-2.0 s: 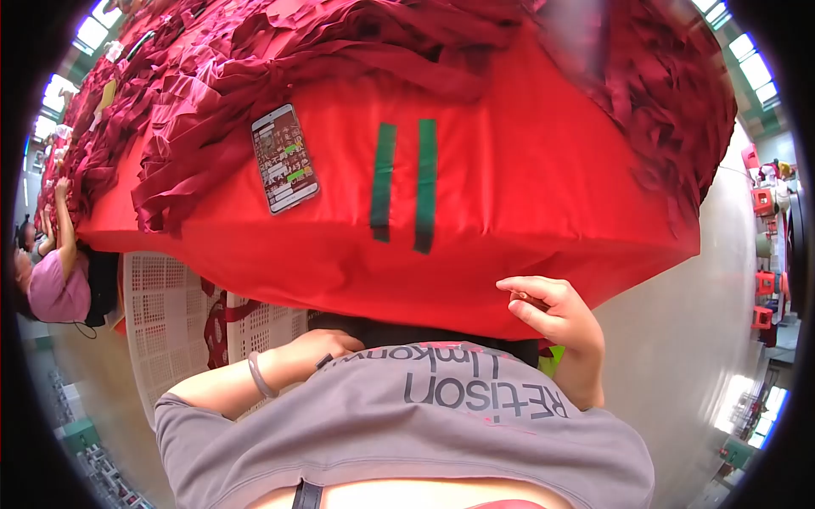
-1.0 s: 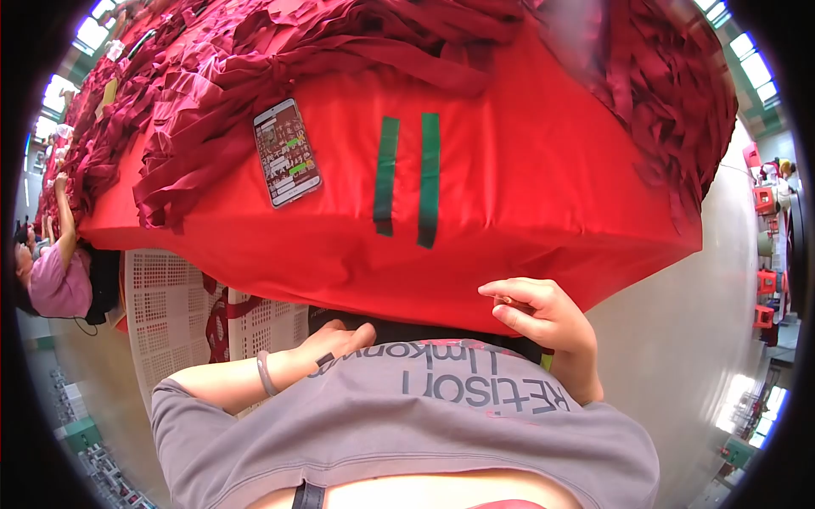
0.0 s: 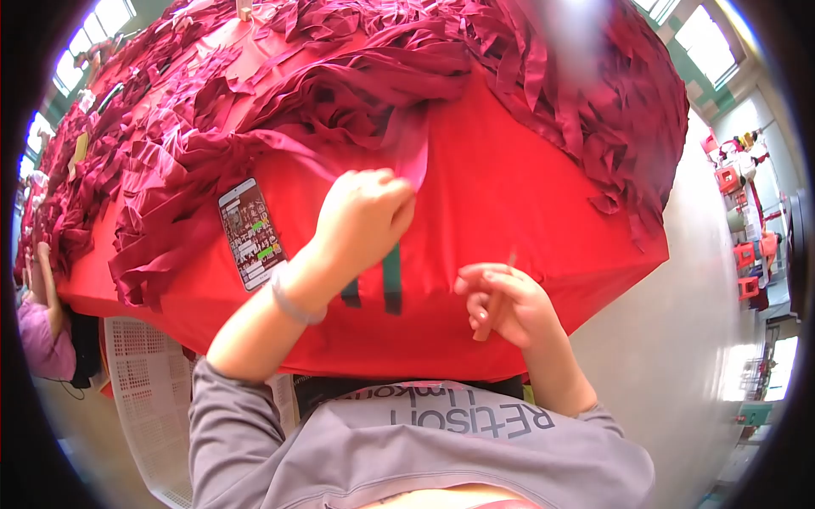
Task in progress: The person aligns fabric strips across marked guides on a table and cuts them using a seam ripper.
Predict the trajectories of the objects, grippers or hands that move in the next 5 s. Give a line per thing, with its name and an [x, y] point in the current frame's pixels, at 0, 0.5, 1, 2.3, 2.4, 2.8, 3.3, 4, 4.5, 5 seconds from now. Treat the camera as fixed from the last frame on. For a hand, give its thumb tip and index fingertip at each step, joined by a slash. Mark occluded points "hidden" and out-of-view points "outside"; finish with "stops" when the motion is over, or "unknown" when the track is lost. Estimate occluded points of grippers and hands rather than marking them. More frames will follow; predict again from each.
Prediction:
seam ripper with orange handle: [492, 309] hidden hidden hidden [682, 258] [688, 247] [689, 248] [690, 250] [688, 248] [580, 241]
burgundy fabric strip: [382, 176] [386, 290] [421, 207] [402, 305] [411, 313] [411, 326] [411, 306] [423, 288] [432, 277] [407, 279]
left hand: [407, 207]/[401, 201] [357, 306]/[365, 299] [265, 200]/[253, 156] [305, 300]/[312, 289] [314, 308]/[324, 296] [345, 312]/[364, 282] [336, 297]/[359, 278] [357, 272]/[351, 256] [326, 267]/[324, 260] [337, 316]/[339, 313]
right hand: [488, 272]/[463, 276] [606, 171]/[595, 148] [694, 301]/[685, 293] [672, 248]/[672, 253] [667, 253]/[668, 252] [676, 249]/[677, 248] [692, 240]/[693, 244] [675, 239]/[674, 237] [674, 246]/[680, 249] [573, 251]/[574, 221]

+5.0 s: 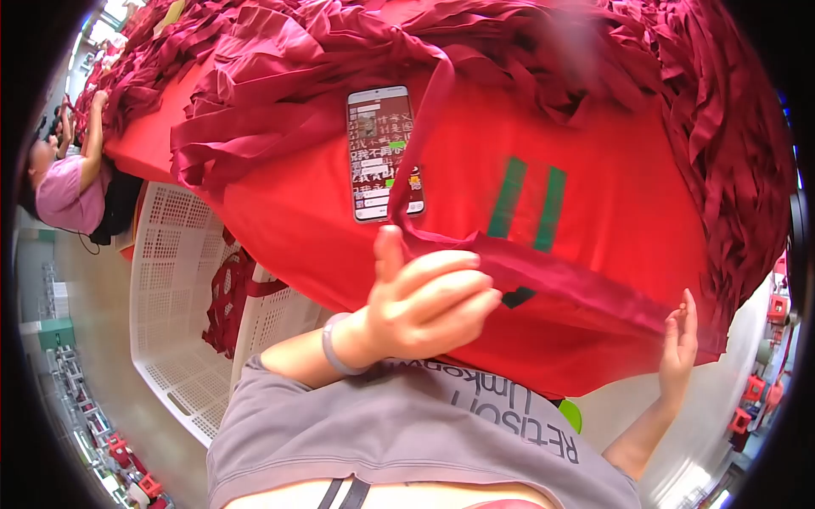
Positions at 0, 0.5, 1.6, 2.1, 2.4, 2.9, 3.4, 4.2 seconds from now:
seam ripper with orange handle: [681, 313] [553, 294] [551, 288] [534, 300] [534, 302] [562, 282] [524, 294] [571, 266]
burgundy fabric strip: [516, 263] [531, 268] stops
left hand: [474, 296]/[484, 296] [497, 294]/[515, 258] [494, 292]/[519, 265] [495, 291]/[521, 264] [494, 290]/[521, 264] [491, 292]/[522, 265] [492, 287]/[506, 262] [488, 285]/[508, 260]
right hand: [674, 319]/[685, 291] [541, 313]/[567, 275] [539, 300]/[559, 269] [525, 313]/[538, 282] [527, 316]/[538, 284] [549, 291]/[569, 267] [520, 317]/[528, 282] [555, 283]/[575, 258]

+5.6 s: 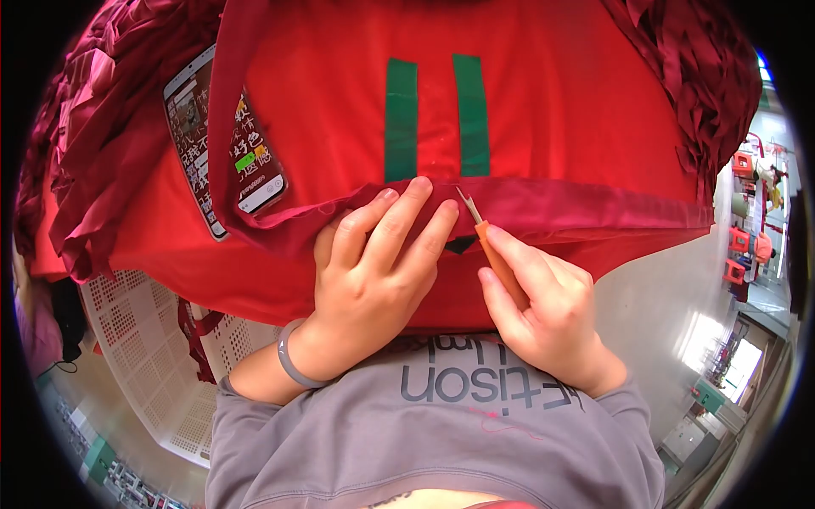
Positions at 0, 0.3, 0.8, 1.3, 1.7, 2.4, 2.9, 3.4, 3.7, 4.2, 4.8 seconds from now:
seam ripper with orange handle: [493, 252] [534, 194] [475, 185] [562, 213] outside [562, 104] hidden hidden hidden hidden [714, 234]
burgundy fabric strip: [469, 205] [470, 206] [452, 211] [441, 322] [449, 291] stops
burgundy fabric strip: hidden hidden hidden hidden hidden [478, 240] [491, 228] [496, 70] [500, 102] [431, 234] [477, 202]
left hand: [417, 246]/[448, 206] [417, 246]/[442, 206] [435, 242]/[425, 181] [409, 346]/[389, 347] [425, 327]/[430, 296] [439, 292]/[456, 276] [358, 253]/[367, 228] [437, 161]/[461, 122] [482, 134]/[511, 93] [378, 206]/[372, 198] [423, 175]/[405, 183]
right hand: [491, 269]/[492, 226] [522, 225]/[541, 172] [475, 196]/[474, 189] [521, 217]/[554, 229] outside [555, 69]/[509, 81] [742, 215]/[736, 192] [728, 314]/[726, 311] [713, 350]/[710, 353] [717, 283]/[718, 284] [713, 217]/[710, 211]

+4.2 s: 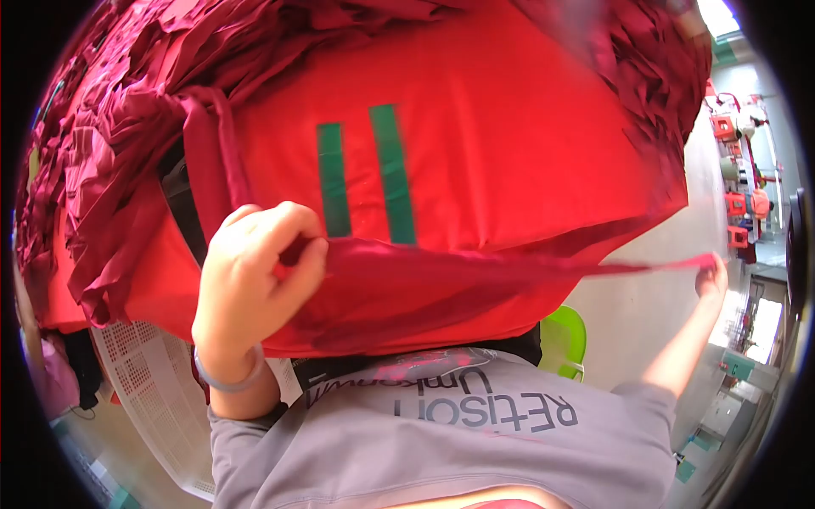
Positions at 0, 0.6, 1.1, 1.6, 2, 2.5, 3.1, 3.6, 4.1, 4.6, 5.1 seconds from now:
seam ripper with orange handle: hidden [695, 204] [638, 163] [421, 246] [411, 252] [443, 213] [393, 250] [394, 250] [442, 218] [414, 236] [442, 213]
burgundy fabric strip: [401, 265] [432, 229] [450, 225] [395, 234] [402, 230] [399, 230] [392, 234] stops
left hand: [314, 246]/[305, 240] [355, 215]/[340, 224] [366, 263]/[371, 232] [379, 262]/[371, 227] [385, 264]/[378, 228] [384, 266]/[377, 227] [380, 268]/[362, 236] [377, 266]/[360, 235] [363, 266]/[360, 231] [367, 267]/[368, 234] [364, 270]/[370, 240]
right hand: [711, 252]/[712, 253] [691, 188]/[687, 182] [618, 181]/[641, 155] [441, 286]/[422, 246] [416, 286]/[408, 244] [437, 232]/[443, 197] [405, 288]/[393, 252] [408, 287]/[395, 252] [433, 245]/[436, 206] [409, 259]/[406, 221] [437, 240]/[438, 192]

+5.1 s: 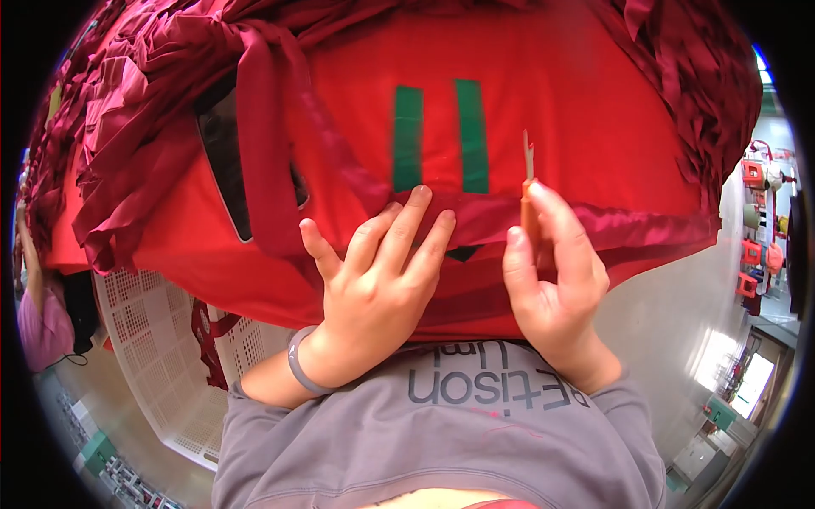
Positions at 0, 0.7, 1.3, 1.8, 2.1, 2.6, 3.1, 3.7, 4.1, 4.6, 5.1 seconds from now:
seam ripper with orange handle: [530, 206] [562, 234] [580, 310] [594, 269] [461, 190] hidden hidden hidden hidden hidden hidden
smartphone: [232, 159] [232, 159] [232, 159] [232, 159] [232, 159] [232, 159] [232, 159] [233, 172] [253, 119] [79, 199] [83, 187]
burgundy fabric strip: [469, 219] [466, 234] [305, 153] stops
burgundy fabric strip: hidden hidden hidden [422, 73] [382, 211] [497, 256] [518, 291] [491, 178] [499, 160] [493, 154] [495, 162]
left hand: [422, 250]/[437, 219] [428, 258]/[424, 229] [416, 20]/[398, 20] [399, 131]/[372, 119] [352, 320]/[327, 298] [383, 271]/[373, 259] [481, 303]/[483, 291] [193, 155]/[190, 153] [283, 136]/[193, 104] [81, 175]/[44, 189] [193, 110]/[203, 1]
right hand: [515, 232]/[534, 183] [512, 239]/[522, 237] [528, 298]/[572, 317] [558, 250]/[561, 272] [429, 134]/[386, 171] [739, 244]/[742, 206] [729, 275]/[727, 262] [725, 273]/[724, 264] [718, 253]/[714, 245] [722, 263]/[717, 255] [717, 266]/[712, 257]

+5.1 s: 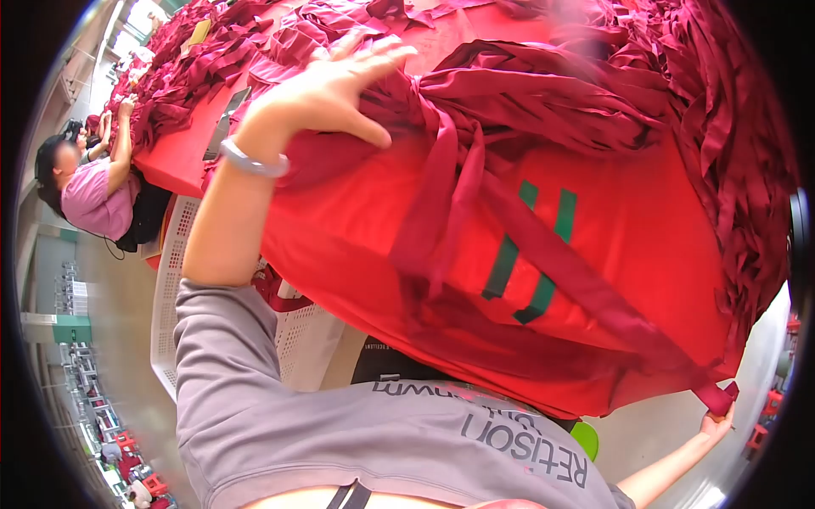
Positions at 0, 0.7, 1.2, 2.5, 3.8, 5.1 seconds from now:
seam ripper with orange handle: hidden hidden hidden [557, 298] [538, 279] [549, 282]
burgundy fabric strip: [567, 267] [564, 288] [613, 319] [560, 278] [551, 271] [554, 272]
left hand: [374, 131]/[409, 51] [490, 194]/[555, 156] [456, 225]/[444, 224] [525, 311]/[537, 269] [517, 295]/[529, 264] [513, 296]/[537, 271]
right hand: [731, 401]/[730, 394] [734, 409]/[734, 398] [761, 378]/[758, 385] [550, 324]/[565, 292] [532, 312]/[544, 280] [548, 309]/[554, 278]

